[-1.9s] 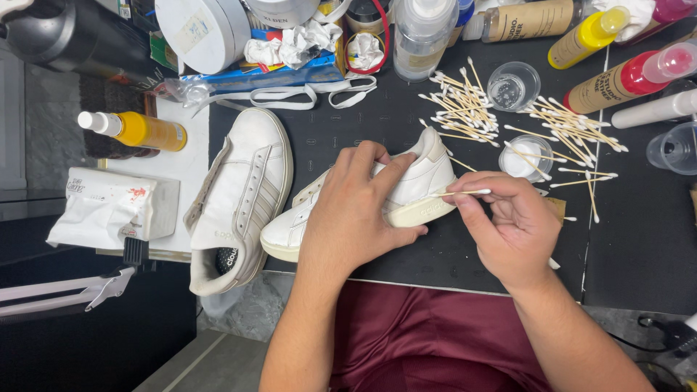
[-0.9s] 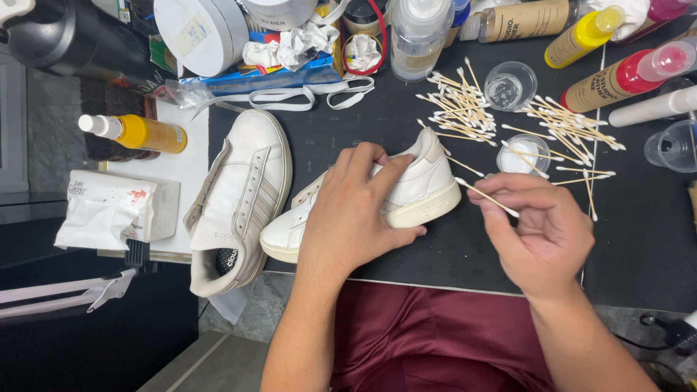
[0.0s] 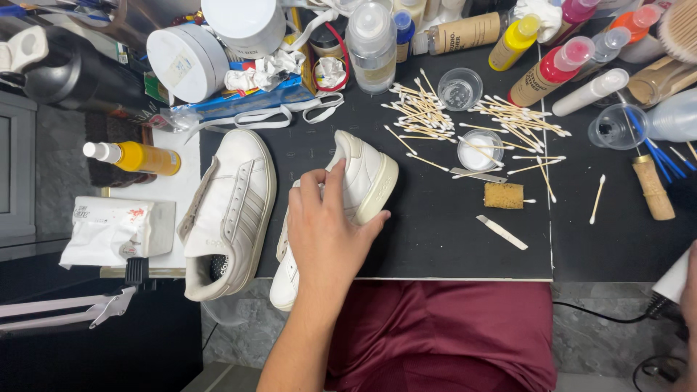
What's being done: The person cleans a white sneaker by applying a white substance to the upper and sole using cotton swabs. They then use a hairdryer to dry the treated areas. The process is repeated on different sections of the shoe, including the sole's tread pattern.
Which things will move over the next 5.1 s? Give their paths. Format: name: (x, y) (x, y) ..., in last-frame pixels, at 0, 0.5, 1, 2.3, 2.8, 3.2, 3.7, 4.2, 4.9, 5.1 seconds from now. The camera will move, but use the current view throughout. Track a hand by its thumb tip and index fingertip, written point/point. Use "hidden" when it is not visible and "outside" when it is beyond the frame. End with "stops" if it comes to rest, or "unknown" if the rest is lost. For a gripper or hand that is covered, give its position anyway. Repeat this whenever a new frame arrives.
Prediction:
white sneaker with cream sole: (340, 207) (342, 206) (307, 212) (299, 209) (301, 208) (301, 210) (298, 215) stops
white and gold hairdryer: (677, 278) (680, 295) (537, 211) (424, 172) (410, 177) (405, 179) (403, 171) (392, 193) (393, 182) (399, 178)
left hand: (382, 219)/(340, 162) (376, 229)/(340, 158) (346, 232)/(289, 169) (339, 234)/(288, 176) (341, 231)/(283, 180) (342, 233)/(284, 184) stops
right hand: (690, 246)/(681, 252) (688, 281)/(682, 273) (552, 288)/(512, 246) (451, 229)/(421, 208) (446, 216)/(406, 185) (442, 215)/(398, 199) (420, 227)/(390, 199) (420, 240)/(405, 233) (427, 230)/(390, 215) (426, 228)/(392, 206)

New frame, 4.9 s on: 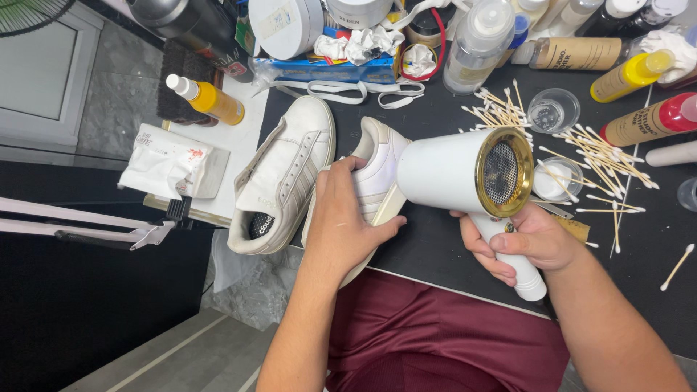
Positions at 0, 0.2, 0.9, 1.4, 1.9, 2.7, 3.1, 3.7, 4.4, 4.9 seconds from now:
white and gold hairdryer: (470, 183) (478, 179) (468, 187) (462, 195) (475, 184) (470, 185) (478, 179) stops
right hand: (499, 240)/(455, 215) (497, 237)/(459, 207) (492, 244)/(458, 225) (490, 248)/(464, 243) (492, 240)/(458, 212) (487, 243)/(466, 226) (488, 238)/(469, 219) (502, 239)/(466, 211) stops

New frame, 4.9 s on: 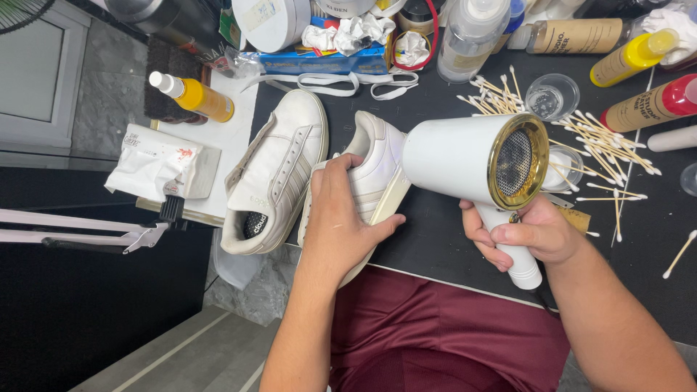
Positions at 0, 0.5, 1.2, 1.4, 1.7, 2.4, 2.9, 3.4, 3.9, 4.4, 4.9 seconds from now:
left hand: (402, 224)/(354, 156) (401, 223)/(347, 148) (402, 225)/(345, 145) (403, 225)/(345, 144) (403, 225)/(346, 145) (403, 224)/(346, 144) (403, 225)/(347, 146) (402, 225)/(348, 148) (401, 226)/(358, 153) (380, 221)/(345, 148) (373, 221)/(352, 147)
right hand: (502, 233)/(464, 205) (502, 232)/(464, 205) (500, 233)/(462, 206) (500, 233)/(462, 206) (500, 233)/(462, 206) (499, 232)/(462, 206) (499, 233)/(461, 206) (501, 233)/(463, 206) (502, 233)/(464, 206) (526, 227)/(475, 209) (536, 224)/(479, 223)

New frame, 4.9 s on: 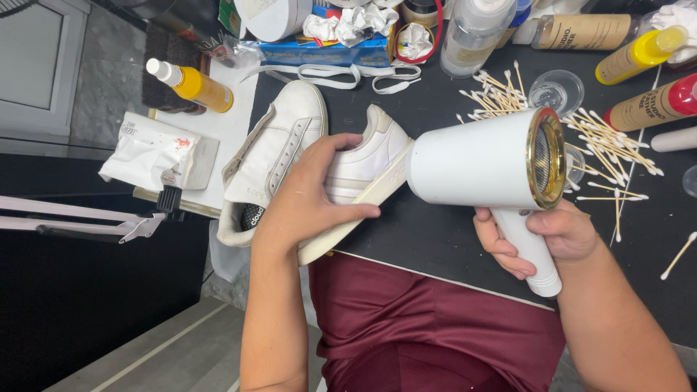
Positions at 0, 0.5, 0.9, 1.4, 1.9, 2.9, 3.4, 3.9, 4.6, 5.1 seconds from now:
left hand: (376, 213)/(356, 139) (353, 167)/(352, 154) (354, 167)/(351, 155) (353, 166)/(349, 156) (348, 164)/(349, 157) stops
right hand: (541, 219)/(483, 218) (535, 217)/(480, 215) (531, 217)/(479, 215) stops

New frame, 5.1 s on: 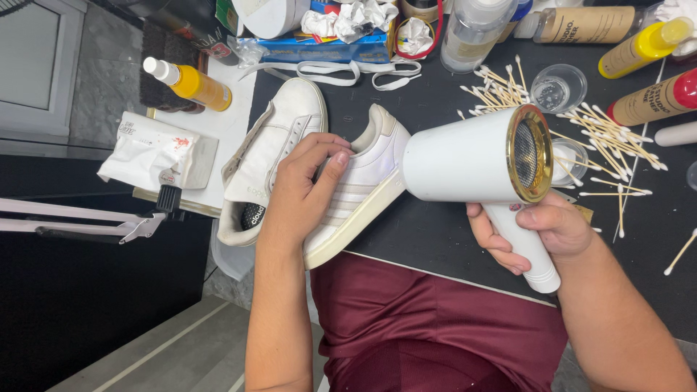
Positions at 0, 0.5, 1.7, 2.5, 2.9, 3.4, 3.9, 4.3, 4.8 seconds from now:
white sneaker with cream sole: (350, 187) (349, 187) (350, 187) (350, 188) (350, 188) (349, 188) (332, 203) (318, 226) (334, 250)
white and gold hairdryer: (484, 171) (484, 171) (485, 171) (483, 172) (481, 172) (481, 173) (485, 160) (473, 168) (485, 243)
left hand: (344, 157)/(349, 154) (353, 165)/(347, 156) (359, 173)/(348, 158) (358, 174)/(347, 159) (358, 173)/(348, 159) (359, 172)/(343, 162) (315, 196)/(316, 200) (268, 239)/(283, 238) (265, 221)/(308, 184)
right hand: (527, 214)/(473, 212) (529, 215)/(473, 213) (527, 215)/(474, 213) (526, 216)/(472, 213) (526, 215)/(473, 213) (530, 215)/(475, 215) (545, 196)/(482, 207) (532, 214)/(467, 202) (524, 307)/(497, 261)

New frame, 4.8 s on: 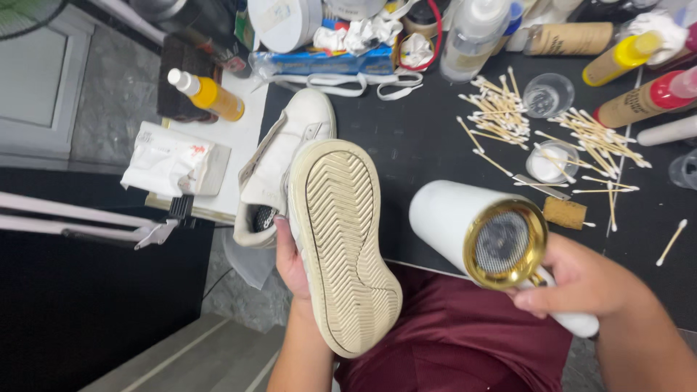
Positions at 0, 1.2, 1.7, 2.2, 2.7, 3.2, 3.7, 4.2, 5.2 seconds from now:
white sneaker with cream sole: (343, 246) (426, 217) (437, 204) (400, 220) (471, 259) (450, 190) (466, 192) (462, 192) (465, 200)
white and gold hairdryer: (487, 237) outside outside outside outside outside outside outside hidden
wooden cotton swab: (554, 163) (554, 163) (554, 163) (554, 163) (554, 163) (554, 163) (564, 179) (582, 196) (550, 207)
left hand: (277, 218)/(320, 183) (426, 200)/(420, 183) (451, 282)/(409, 200) (359, 261)/(366, 202) (370, 226)/(427, 203) (399, 120)/(474, 113) (437, 104)/(511, 129) (431, 110)/(506, 133) (431, 112)/(512, 127)
right hand: (526, 303)/(498, 261) outside outside unknown

